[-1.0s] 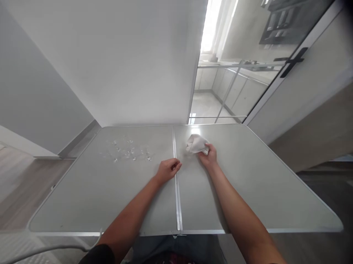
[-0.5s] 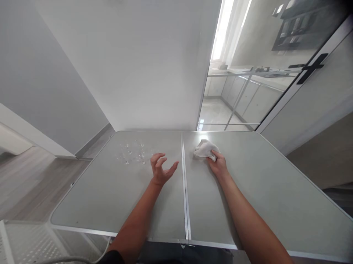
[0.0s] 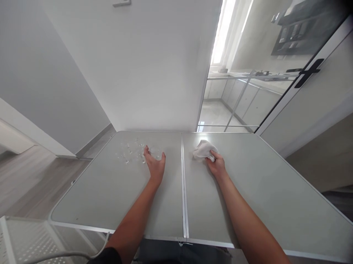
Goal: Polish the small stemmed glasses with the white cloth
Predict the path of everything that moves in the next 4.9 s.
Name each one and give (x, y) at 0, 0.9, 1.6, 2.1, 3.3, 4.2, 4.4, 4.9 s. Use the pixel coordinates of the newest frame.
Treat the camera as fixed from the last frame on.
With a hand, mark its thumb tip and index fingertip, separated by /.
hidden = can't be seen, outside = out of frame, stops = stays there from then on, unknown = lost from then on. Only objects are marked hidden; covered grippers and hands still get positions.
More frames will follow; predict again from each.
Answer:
white cloth: (204, 150) (191, 166) (199, 161) (198, 163) (201, 163) (207, 161) (204, 164) (205, 165)
small clear stemmed glass: (155, 155) (187, 166) (192, 163) (192, 164) (194, 165) (195, 164) (195, 165) (196, 168)
left hand: (163, 153)/(148, 146) (183, 172)/(184, 161) (188, 169)/(187, 163) (189, 171)/(188, 160) (190, 172)/(189, 161) (193, 172)/(191, 167) (192, 172)/(190, 161) (194, 173)/(195, 177)
right hand: (210, 151)/(210, 150) (191, 163)/(191, 149) (198, 157)/(195, 146) (197, 159)/(194, 148) (200, 159)/(196, 154) (205, 160)/(201, 154) (204, 162)/(197, 151) (203, 163)/(198, 159)

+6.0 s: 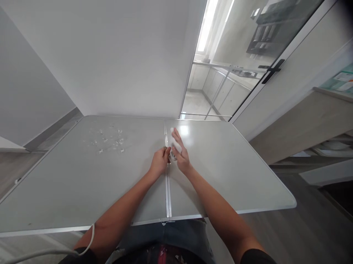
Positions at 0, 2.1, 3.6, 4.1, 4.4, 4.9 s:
white cloth: (175, 144) hidden (187, 138) (173, 147) stops
small clear stemmed glass: (173, 153) (163, 143) (159, 145) (153, 148) stops
left hand: (170, 148)/(170, 156) (164, 143)/(166, 136) (165, 145)/(156, 137) (166, 147)/(161, 147) (165, 145)/(158, 145) (163, 144)/(156, 144)

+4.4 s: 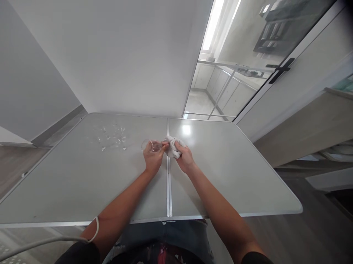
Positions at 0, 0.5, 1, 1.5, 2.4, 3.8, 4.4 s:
white cloth: (174, 147) (174, 146) (174, 146) (174, 151) (197, 145) (141, 142) (182, 147)
small clear stemmed glass: (153, 147) (152, 146) (150, 144) (167, 145) (200, 136) (195, 135) (195, 135)
small clear stemmed glass: (122, 142) (122, 142) (122, 142) (122, 142) (122, 142) (122, 142) (168, 145)
left hand: (167, 144)/(161, 144) (166, 143)/(158, 143) (162, 141)/(157, 141) (171, 149)/(170, 145) (173, 149)/(173, 153) unknown
right hand: (177, 140)/(173, 142) (175, 142)/(172, 144) (174, 146)/(172, 143) (170, 151)/(168, 149) (196, 140)/(196, 141) (133, 137)/(136, 138) (187, 137)/(181, 133)

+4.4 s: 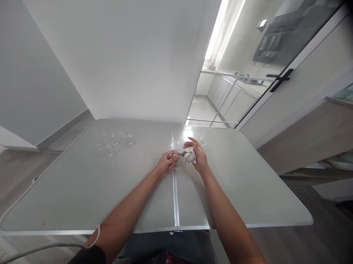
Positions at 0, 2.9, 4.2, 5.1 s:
right hand: (194, 146)/(187, 141) (192, 146)/(183, 142) (188, 155)/(182, 146) (190, 153)/(187, 149)

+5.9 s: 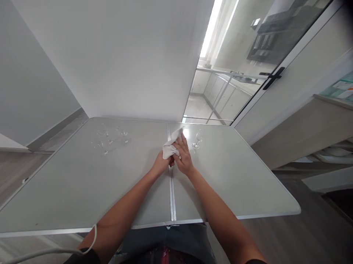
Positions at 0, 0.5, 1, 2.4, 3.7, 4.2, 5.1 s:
white cloth: (172, 146) (183, 161) (180, 157) (165, 162) hidden (165, 168) (175, 171)
small clear stemmed glass: (173, 152) (177, 157) (179, 145) (174, 144) (160, 148) (160, 148) (166, 151)
left hand: (174, 153)/(172, 159) (174, 161)/(170, 163) (176, 152)/(174, 161) (170, 152)/(171, 159) (165, 149)/(165, 147) (164, 149)/(165, 147) (171, 154)/(167, 146)
right hand: (174, 152)/(171, 143) (180, 147)/(183, 156) (184, 146)/(177, 140) (174, 148)/(171, 149) unknown

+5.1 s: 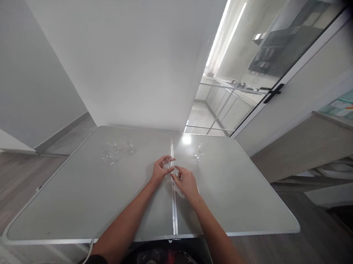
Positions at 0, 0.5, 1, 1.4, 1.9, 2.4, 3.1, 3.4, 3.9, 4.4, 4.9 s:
white cloth: (178, 183) (209, 178) (213, 172) (220, 188) (201, 182) (180, 156) (175, 160) (174, 163) (174, 162) (175, 161) (180, 158)
small clear stemmed glass: (169, 165) (216, 162) (211, 156) stops
small clear stemmed glass: (130, 147) (130, 147) (130, 147) (130, 147) (133, 146) (166, 159) (171, 164) (170, 166) (170, 166) (171, 165) (172, 163)
left hand: (174, 168)/(170, 158) (181, 174)/(182, 164) (170, 162)/(170, 162) (142, 156)/(130, 150) (137, 145)/(130, 142) (166, 165)/(163, 157) (170, 170)/(169, 162) stops
right hand: (176, 174)/(175, 171) (212, 164)/(209, 166) (211, 158)/(211, 161) (215, 173)/(219, 176) (206, 165)/(205, 168) (180, 155)/(179, 154) (179, 161)/(176, 152) (177, 161)/(172, 156) (175, 163)/(171, 156) (179, 161)/(174, 154) (186, 156)/(180, 153)

